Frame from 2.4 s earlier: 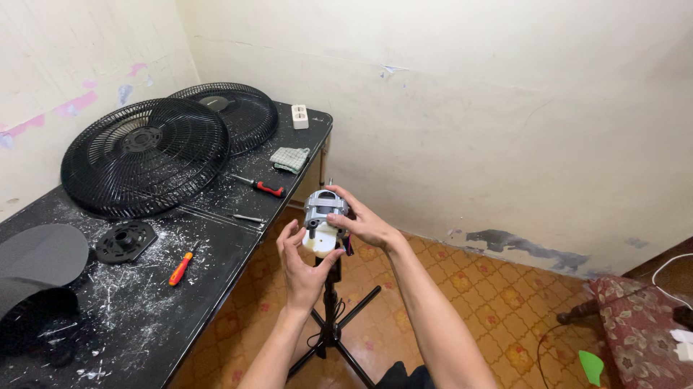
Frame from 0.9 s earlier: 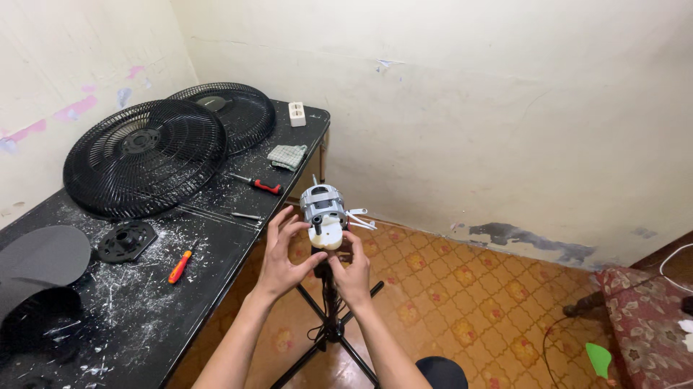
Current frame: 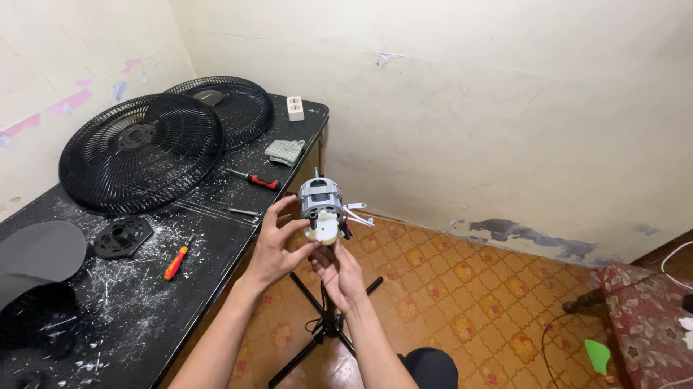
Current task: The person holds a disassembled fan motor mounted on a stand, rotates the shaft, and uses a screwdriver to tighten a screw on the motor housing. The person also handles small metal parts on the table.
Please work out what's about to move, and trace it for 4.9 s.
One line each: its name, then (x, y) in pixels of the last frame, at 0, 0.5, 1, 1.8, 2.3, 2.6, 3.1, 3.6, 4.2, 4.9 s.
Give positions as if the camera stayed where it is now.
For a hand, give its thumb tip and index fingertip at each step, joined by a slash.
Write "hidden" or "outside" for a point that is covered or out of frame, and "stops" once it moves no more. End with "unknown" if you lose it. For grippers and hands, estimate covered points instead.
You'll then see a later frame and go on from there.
left hand: (317, 245)/(308, 222) (304, 251)/(297, 229) (306, 248)/(301, 223) (306, 244)/(301, 222) (306, 244)/(300, 223) (311, 244)/(303, 223) (313, 246)/(307, 223) (322, 252)/(298, 201) (324, 252)/(312, 188) (327, 250)/(312, 190)
right hand: (339, 242)/(324, 236) (325, 251)/(312, 248) (325, 251)/(319, 242) (321, 249)/(324, 239) (336, 207)/(343, 182) (314, 205)/(312, 177) (319, 220)/(316, 178) (322, 223)/(321, 180) (327, 222)/(326, 179) (336, 215)/(334, 180)

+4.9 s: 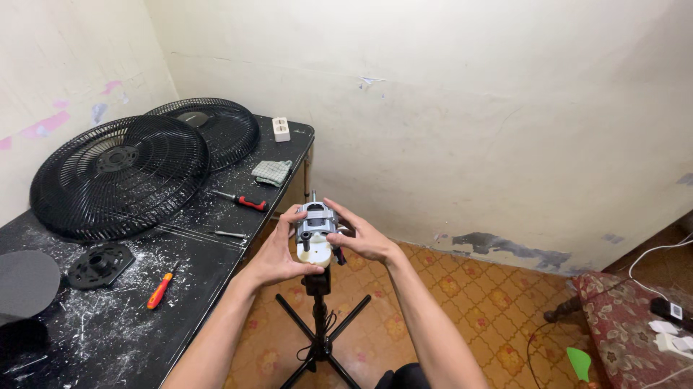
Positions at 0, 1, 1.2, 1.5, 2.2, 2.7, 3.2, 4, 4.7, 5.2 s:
white plastic gearbox with black knob: (314, 251) (316, 253) (317, 253) (317, 252) (318, 256) (316, 253) (318, 250) (317, 255) (310, 261) (297, 275)
silver fan motor: (316, 219) (316, 221) (318, 221) (319, 220) (322, 226) (319, 224) (321, 224) (321, 229) (316, 233) (316, 233)
small black capacitor with wires: (339, 256) (339, 256) (339, 256) (339, 256) (362, 224) (360, 242) (343, 268) stops
flat metal link arm: (347, 228) (347, 228) (347, 228) (347, 228) (351, 232) (338, 263) (334, 264) (332, 272) (326, 268) (322, 265)
left hand: (320, 272)/(305, 212) (327, 274)/(312, 212) (329, 272)/(312, 211) (328, 271)/(310, 211) (330, 275)/(311, 215) (329, 274)/(309, 213) (329, 271)/(311, 209) (328, 277)/(310, 212) (323, 285)/(313, 245) (307, 296)/(297, 248)
right hand: (329, 237)/(326, 201) (320, 243)/(323, 201) (374, 223)/(372, 217) (344, 269)/(371, 232) (359, 224)/(350, 211) (343, 242)/(341, 234) (340, 266)/(335, 260) (324, 280)/(329, 262) (317, 280)/(319, 269) (311, 309)/(311, 292)

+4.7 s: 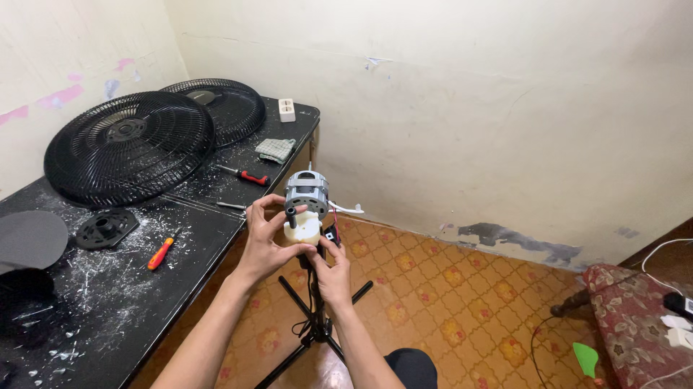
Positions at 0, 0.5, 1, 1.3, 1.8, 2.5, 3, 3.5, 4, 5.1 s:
white plastic gearbox with black knob: (303, 228) (288, 237) (310, 228) (309, 223) (306, 225) (284, 229) (284, 231) (295, 219) (307, 220) (307, 216)
left hand: (314, 251)/(305, 210) (297, 257)/(289, 211) (317, 254)/(310, 199) (315, 245)/(308, 193) (313, 243)/(304, 193) (287, 254)/(287, 205) (285, 256)/(291, 215) (298, 241)/(288, 176) (314, 243)/(307, 179) (315, 237)/(301, 176)
right hand: (310, 248)/(313, 238) (301, 272)/(302, 258) (321, 258)/(321, 246) (319, 252)/(320, 241) (315, 248)/(317, 239) (350, 230)/(347, 225) (303, 199)/(312, 168) (307, 199)/(310, 169) (319, 202)/(321, 169) (328, 238)/(326, 232)

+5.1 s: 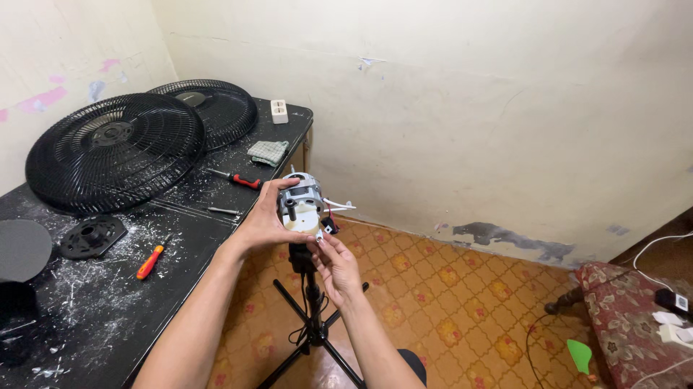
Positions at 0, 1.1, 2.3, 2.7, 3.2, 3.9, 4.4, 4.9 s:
left hand: (310, 241)/(296, 179) (313, 238)/(299, 178) (313, 244)/(301, 183) (313, 246)/(304, 182) (318, 261)/(316, 236) (303, 253)/(275, 191) (308, 236)/(299, 171) (306, 237)/(297, 172)
right hand: (323, 241)/(322, 235) (323, 243)/(315, 234) (321, 230)/(313, 245) (323, 232)/(318, 249) (319, 233)/(315, 252) (321, 228)/(317, 248) (338, 232)/(324, 250) (306, 214)/(305, 169)

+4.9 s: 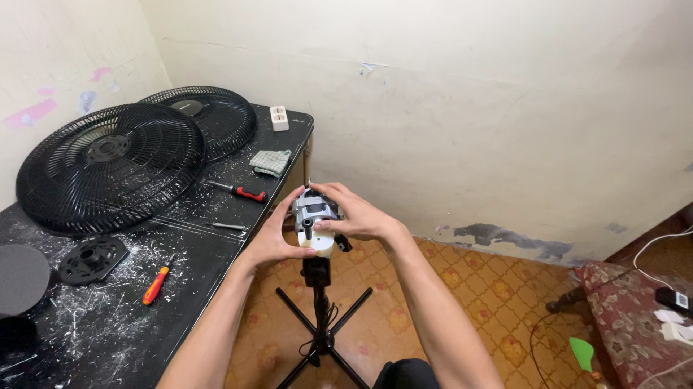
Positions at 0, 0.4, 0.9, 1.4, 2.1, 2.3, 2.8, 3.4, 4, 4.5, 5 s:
white plastic gearbox with black knob: (316, 240) (316, 238) (317, 238) (320, 249) (323, 251) (319, 250) (327, 231) (324, 216) (321, 217) stops
silver fan motor: (315, 210) (315, 205) (316, 204) (320, 213) (321, 217) (315, 214) (323, 200) (323, 191) stops
left hand: (315, 255)/(303, 186) (330, 276)/(322, 246) (340, 252)/(324, 239) (340, 280)/(285, 214) (337, 276)/(287, 217) (340, 266)/(324, 248) (344, 250)/(322, 219) (338, 231)/(316, 178) (335, 235)/(312, 177) (332, 243)/(313, 181) (333, 245)/(306, 178)
right hand: (315, 231)/(312, 182) (317, 228)/(314, 184) (316, 226)/(317, 183) (322, 238)/(321, 193) (322, 242)/(319, 197) (318, 243)/(314, 196) (325, 222)/(322, 179) (367, 204)/(370, 195) (338, 230)/(328, 240) (347, 235)/(331, 244) (323, 240)/(336, 216)

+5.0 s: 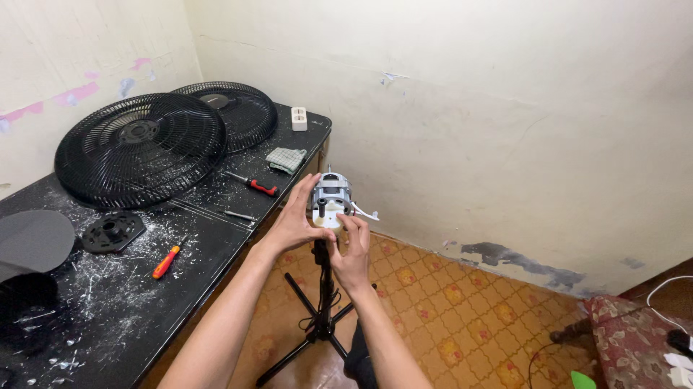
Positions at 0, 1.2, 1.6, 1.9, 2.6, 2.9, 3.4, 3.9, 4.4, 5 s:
left hand: (336, 240)/(318, 174) (331, 223)/(339, 173) (334, 225)/(338, 178) (335, 229)/(339, 181) (335, 227)/(336, 178) (334, 227)/(335, 179) (332, 228)/(338, 180) (336, 230)/(337, 177) (336, 231)/(342, 182) (332, 238)/(337, 205)
right hand: (328, 234)/(342, 212) (354, 228)/(345, 226) (350, 227)/(334, 226) (350, 226)/(335, 231) (351, 227)/(348, 223) (339, 224)/(332, 218) (352, 228)/(342, 226) (340, 232)/(341, 206) (340, 234)/(349, 216) (332, 237)/(329, 233)

